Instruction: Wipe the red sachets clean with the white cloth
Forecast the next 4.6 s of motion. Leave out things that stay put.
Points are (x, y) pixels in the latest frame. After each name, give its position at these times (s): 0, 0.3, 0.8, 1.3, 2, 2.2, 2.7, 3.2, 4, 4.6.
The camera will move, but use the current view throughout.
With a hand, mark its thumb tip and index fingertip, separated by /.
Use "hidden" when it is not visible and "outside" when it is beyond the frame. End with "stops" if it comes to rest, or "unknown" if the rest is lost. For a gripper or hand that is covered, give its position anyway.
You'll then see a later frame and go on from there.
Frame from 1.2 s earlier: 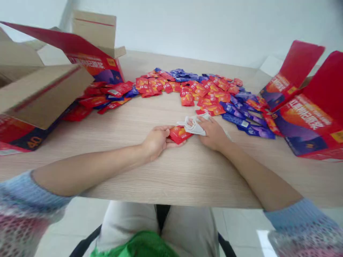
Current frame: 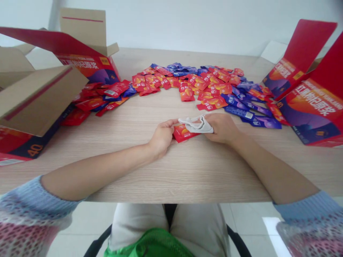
red sachet: (185, 132) (185, 133) (184, 131) (182, 129) (181, 131) (178, 132) (176, 128) (181, 126) (174, 122) (182, 127)
white cloth: (197, 125) (198, 118) (185, 129) (199, 119) (202, 123) (197, 125) (194, 133) (202, 126) (182, 136) (198, 115)
left hand: (177, 130)/(185, 120) (174, 131)/(180, 125) (177, 131)/(183, 124) stops
right hand: (205, 131)/(198, 127) (202, 125)/(199, 116) (189, 139)/(175, 125) (205, 126)/(193, 118) (207, 125)/(195, 122) (205, 130)/(191, 121) (197, 136)/(182, 137) (207, 127)/(192, 125) (190, 140)/(179, 132) (206, 121)/(198, 110)

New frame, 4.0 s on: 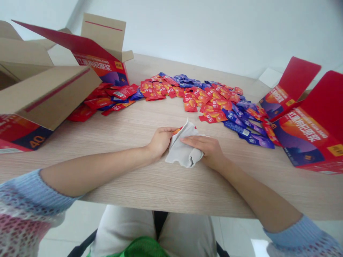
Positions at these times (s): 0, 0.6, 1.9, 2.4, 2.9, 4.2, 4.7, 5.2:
red sachet: (177, 131) (184, 136) (177, 147) (179, 145) (176, 145) (173, 138) (184, 144) (184, 134)
white cloth: (184, 145) (200, 127) (188, 142) (194, 139) (191, 142) (187, 144) (206, 140) (210, 133)
left hand: (178, 138)/(186, 132) (178, 138)/(185, 131) (177, 141)/(186, 137) (177, 141)/(187, 137) (178, 142)/(187, 139) (178, 143)/(185, 140) (180, 141)/(188, 138) (177, 136)/(182, 131)
right hand: (191, 150)/(181, 141) (206, 133)/(200, 122) (197, 146)/(191, 130) (203, 148)/(187, 136) (203, 147)/(187, 135) (194, 151)/(182, 143) (214, 142)/(200, 140) (215, 137)/(209, 129)

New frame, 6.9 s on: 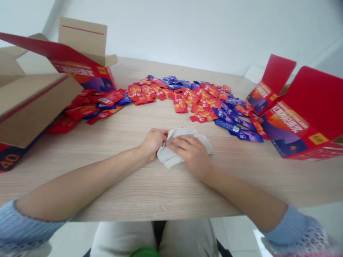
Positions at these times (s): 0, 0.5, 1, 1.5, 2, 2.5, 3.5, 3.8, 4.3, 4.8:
red sachet: hidden hidden hidden (176, 140) (180, 140) (174, 147) (172, 146) (172, 145) (179, 141) (189, 131)
white cloth: (179, 146) (185, 140) (181, 149) (195, 144) (203, 129) (186, 137) (179, 147) (188, 146) (201, 127) (177, 153)
right hand: (177, 151)/(167, 146) (183, 142)/(176, 138) (186, 153)/(170, 150) (203, 149)/(187, 144) (201, 131)/(203, 127) (186, 146)/(177, 137) (184, 158)/(167, 147) (196, 151)/(184, 149) (206, 135)/(197, 127) (185, 163)/(169, 160)

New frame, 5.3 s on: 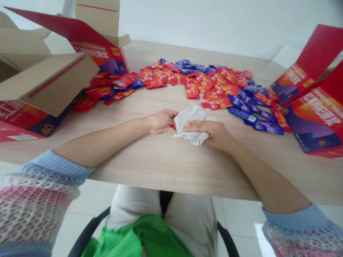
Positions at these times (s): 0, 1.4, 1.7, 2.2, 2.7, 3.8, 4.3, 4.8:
red sachet: (175, 125) (186, 123) (184, 125) (179, 123) (187, 120) (178, 135) (186, 134) (206, 116)
white cloth: (191, 124) (208, 120) (207, 122) (199, 126) (212, 113) (195, 123) (197, 118) (189, 130)
left hand: (179, 127)/(189, 121) (181, 123)/(190, 121) (181, 124)/(190, 122) (181, 124)/(190, 121) (185, 123)/(188, 120) (195, 156)/(190, 142) (191, 169)/(191, 149) (193, 165)/(190, 154)
right hand: (199, 136)/(186, 131) (218, 130)/(198, 122) (212, 133)/(195, 122) (208, 133)/(188, 127) (219, 123)/(206, 115) (198, 138)/(184, 126) (199, 133)/(187, 119) (193, 146)/(177, 136)

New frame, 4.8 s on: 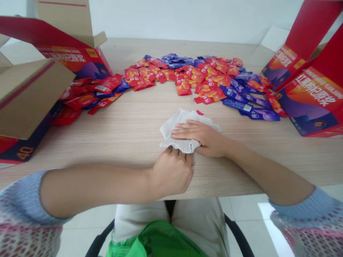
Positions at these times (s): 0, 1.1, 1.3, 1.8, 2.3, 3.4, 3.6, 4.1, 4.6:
red sachet: (199, 113) (169, 128) (167, 129) (177, 123) (171, 130) (170, 119) (170, 119) (170, 124) (182, 126)
white cloth: (184, 131) (188, 124) (187, 126) (204, 109) (185, 124) (179, 126) (182, 124) (201, 109) (208, 102)
left hand: (192, 166)/(187, 155) (184, 151)/(181, 152) (184, 152)/(181, 154) (183, 150)/(180, 147) (185, 151)/(182, 151) (185, 151)/(183, 149) (184, 151)/(181, 151) (180, 144)/(179, 138) (185, 152)/(181, 144)
right hand: (190, 146)/(172, 138) (195, 140)/(176, 127) (196, 142)/(175, 131) (205, 121)/(194, 112) (194, 137)/(179, 124) (188, 144)/(171, 131) (190, 140)/(174, 129) (202, 115)/(195, 105) (206, 112)/(200, 105)

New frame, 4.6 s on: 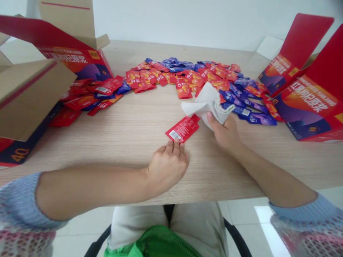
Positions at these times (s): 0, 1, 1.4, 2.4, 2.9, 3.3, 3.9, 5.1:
red sachet: (183, 128) (182, 131) (183, 130) (176, 133) (179, 131) (174, 134) (175, 135) (175, 130)
white cloth: (208, 106) (194, 115) (199, 110) (199, 120) (194, 120) (195, 122) (189, 125) (194, 120)
right hand: (207, 116)/(200, 108) (198, 126)/(190, 116) (202, 120)/(197, 113) (203, 131)/(185, 123) (203, 128)/(189, 116) (202, 133)/(181, 125) (199, 135)/(184, 123) (201, 128)/(186, 119)

